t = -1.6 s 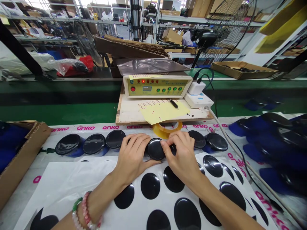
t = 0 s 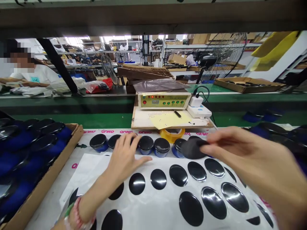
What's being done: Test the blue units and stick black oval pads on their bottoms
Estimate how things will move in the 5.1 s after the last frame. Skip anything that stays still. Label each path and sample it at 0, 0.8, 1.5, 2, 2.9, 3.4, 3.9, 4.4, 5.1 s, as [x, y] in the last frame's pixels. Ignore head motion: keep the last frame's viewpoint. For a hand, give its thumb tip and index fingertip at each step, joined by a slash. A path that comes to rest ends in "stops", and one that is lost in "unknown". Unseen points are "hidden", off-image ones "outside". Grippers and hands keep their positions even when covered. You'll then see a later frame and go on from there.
black oval pad: [193, 148] [146, 147] [146, 147] [146, 147] [146, 143] stops
left hand: [150, 158]/[143, 141] [149, 153]/[143, 140] [149, 152]/[144, 140] [150, 152]/[144, 141] [162, 219]/[150, 200] [160, 214]/[149, 197] [159, 212]/[149, 198] [154, 200]/[149, 200] outside/[155, 226]
right hand: [203, 146]/[211, 144] [152, 140]/[153, 146] [151, 141]/[155, 146] [152, 141]/[154, 145] [208, 224]/[180, 208] [194, 211]/[184, 217] [194, 200]/[190, 208] unknown

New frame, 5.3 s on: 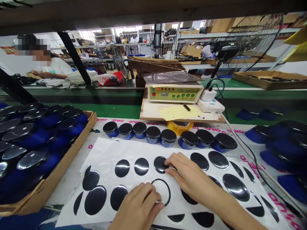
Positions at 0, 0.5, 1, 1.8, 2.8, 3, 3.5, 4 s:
black oval pad: [161, 164] [159, 170] [182, 165] [138, 132] [138, 132] [138, 132] [138, 128] [138, 127]
black oval pad: [141, 167] [141, 167] [141, 167] [141, 167] [141, 167] [141, 167] [141, 167] [139, 173]
left hand: [157, 204]/[159, 204] [146, 146]/[148, 146] [148, 148]/[148, 139] [142, 137]/[137, 125] [142, 135]/[137, 125] [142, 135]/[137, 125] [139, 134]/[135, 120] [125, 168]/[121, 167]
right hand: [169, 169]/[167, 169] [164, 173]/[154, 169] [188, 161]/[188, 166] [142, 122]/[145, 127] [142, 124]/[144, 128] [142, 124]/[143, 128] [143, 126]/[145, 125] [147, 173]/[133, 172]

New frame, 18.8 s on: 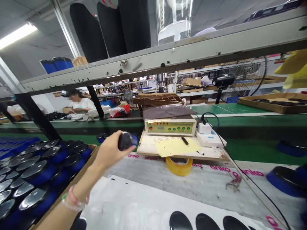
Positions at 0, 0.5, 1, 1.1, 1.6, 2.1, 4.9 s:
black oval pad: hidden hidden [158, 220] [139, 222] [134, 229] stops
blue unit with black base: [128, 141] [135, 141] [133, 142] stops
white backing sheet of pads: [149, 211] [149, 211] [149, 211] [149, 211] [149, 211] outside outside
left hand: [134, 147]/[126, 134] [138, 143]/[137, 137] [116, 151]/[115, 140] [105, 170]/[106, 157] outside outside [103, 229]/[92, 219]

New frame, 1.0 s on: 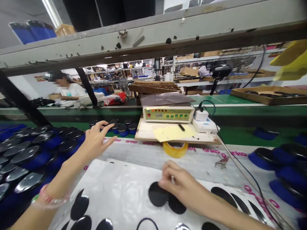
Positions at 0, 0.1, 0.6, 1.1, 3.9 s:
black oval pad: [158, 194] [140, 197] [135, 202] stops
white backing sheet of pads: [144, 204] [144, 204] [144, 204] [160, 222] [174, 210]
left hand: [115, 136]/[113, 126] [104, 154]/[104, 142] outside/[61, 229] outside [106, 204]/[94, 197]
right hand: [165, 179]/[171, 187] [144, 183]/[150, 187] [159, 190]/[162, 187] unknown

